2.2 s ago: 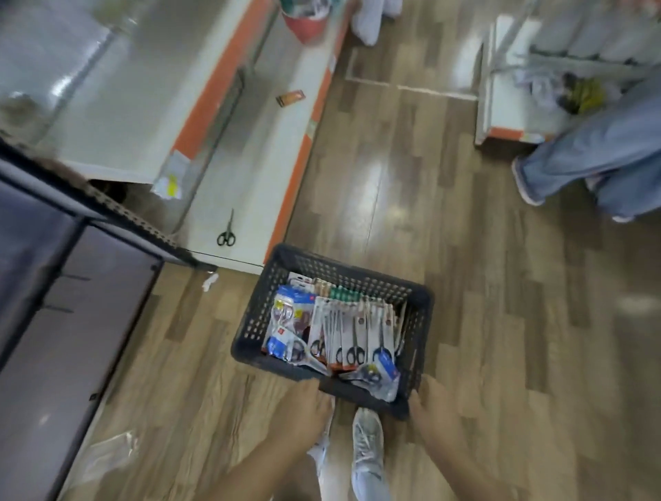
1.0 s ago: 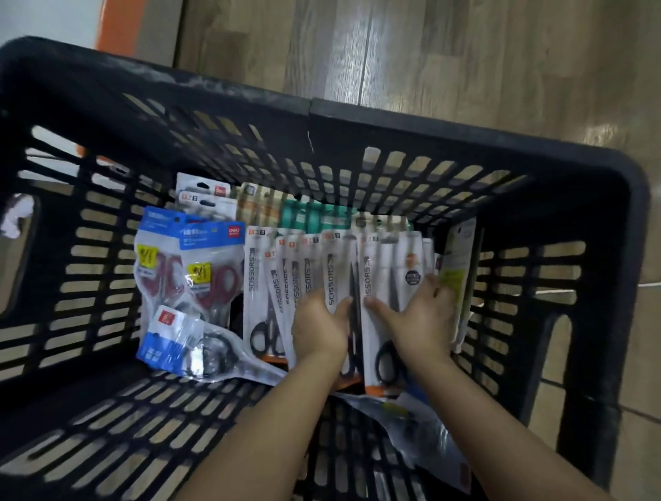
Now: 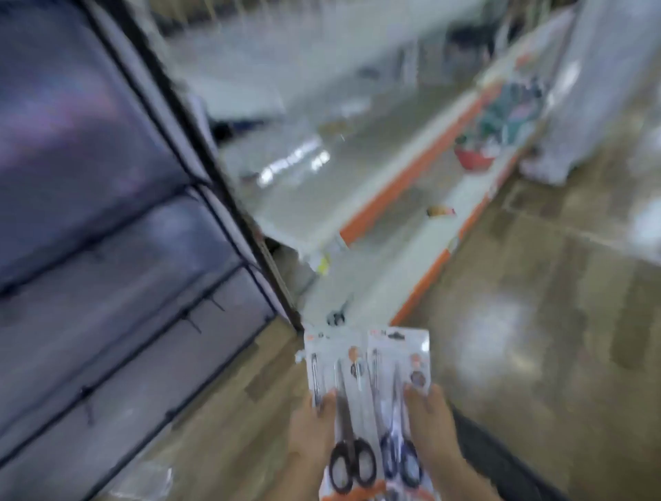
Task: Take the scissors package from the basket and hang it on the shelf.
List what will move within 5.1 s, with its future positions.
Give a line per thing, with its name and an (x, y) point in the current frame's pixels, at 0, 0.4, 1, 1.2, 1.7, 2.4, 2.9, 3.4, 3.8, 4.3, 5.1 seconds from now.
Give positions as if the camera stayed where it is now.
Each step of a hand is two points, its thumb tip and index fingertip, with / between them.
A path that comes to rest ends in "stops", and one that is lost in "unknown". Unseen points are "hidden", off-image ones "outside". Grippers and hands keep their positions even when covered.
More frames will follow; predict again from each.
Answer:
white and orange scissors package: (403, 413) outside hidden hidden hidden hidden hidden hidden hidden hidden hidden
right hand: (404, 369)/(406, 390) outside unknown

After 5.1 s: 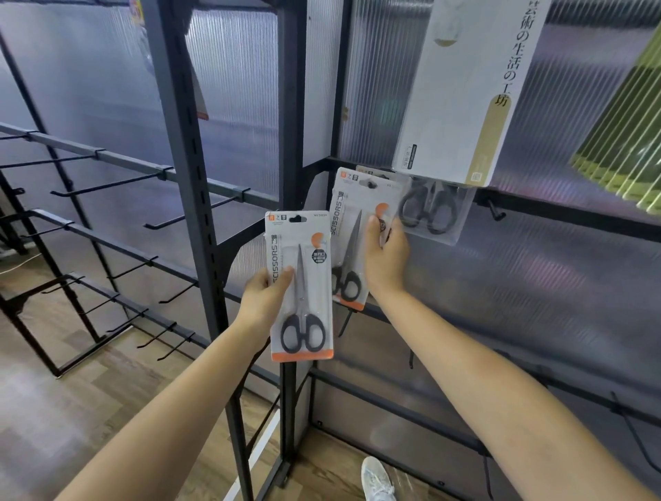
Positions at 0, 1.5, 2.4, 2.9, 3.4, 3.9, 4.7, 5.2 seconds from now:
white and orange scissors package: (357, 240) (384, 239) (384, 239) (384, 239) (384, 239) (384, 239) hidden hidden
white and orange scissors package: (301, 286) (312, 313) (344, 292) (346, 249) (349, 242) (353, 244) (359, 239) (363, 224)
left hand: (288, 265)/(289, 270) (304, 290)/(305, 297) (334, 274)/(334, 279) (332, 233)/(326, 240) (338, 225)/(334, 234) (340, 229)/(338, 238) (350, 225)/(350, 241) (350, 222)/(335, 220)
right hand: (374, 218)/(373, 211) (364, 284)/(371, 256) (374, 223)/(376, 221) (386, 193)/(385, 191) (389, 189)/(391, 188) (395, 193)/(392, 192) (369, 223)/(381, 185) (360, 244)/(377, 197)

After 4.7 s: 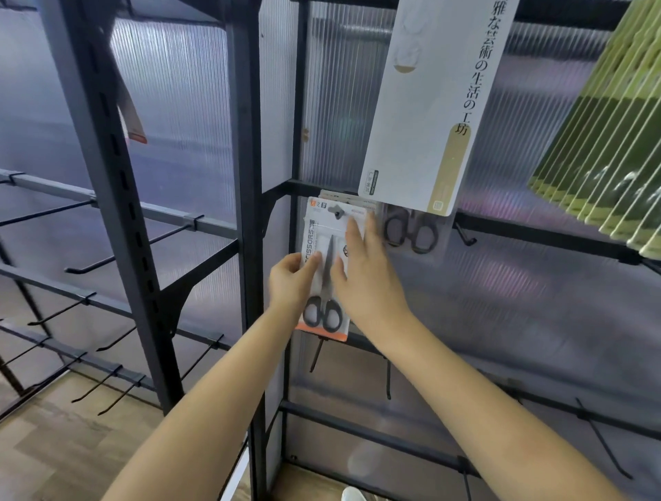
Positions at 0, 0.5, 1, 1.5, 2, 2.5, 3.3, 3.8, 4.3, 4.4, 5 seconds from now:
white and orange scissors package: (328, 269) (331, 252) (336, 244) stops
left hand: (317, 252)/(318, 269) (317, 249)/(301, 245) (317, 312)/(305, 301) (392, 359)/(377, 336) outside unknown
right hand: (338, 252)/(349, 211) (329, 273)/(345, 223) (348, 330)/(363, 277) (411, 354)/(432, 299) outside unknown

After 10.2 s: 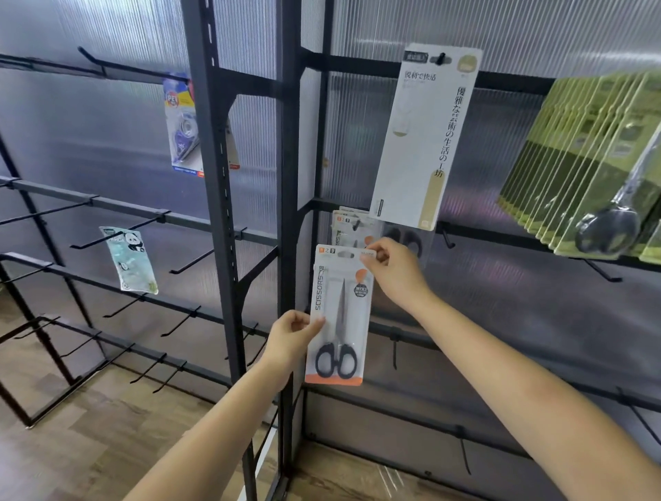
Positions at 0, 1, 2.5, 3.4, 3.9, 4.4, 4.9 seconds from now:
white and orange scissors package: (340, 315) (340, 283) (350, 254) stops
left hand: (323, 317)/(315, 325) (323, 275)/(317, 281) (377, 383)/(366, 353) outside unknown
right hand: (364, 252)/(362, 249) (370, 253)/(363, 226) (398, 395)/(410, 344) outside unknown

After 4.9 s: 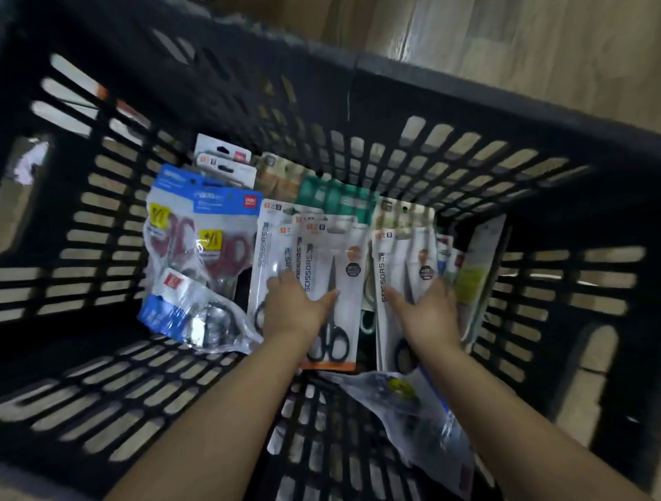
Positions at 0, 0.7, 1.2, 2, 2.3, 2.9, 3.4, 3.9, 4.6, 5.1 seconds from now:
white and orange scissors package: (405, 296) (389, 307) hidden hidden hidden hidden hidden hidden hidden hidden
white and orange scissors package: (333, 295) (320, 302) hidden hidden hidden hidden hidden hidden hidden hidden
left hand: (334, 286)/(291, 278) (309, 283)/(303, 280) unknown
right hand: (386, 282)/(439, 271) (403, 284)/(415, 281) unknown

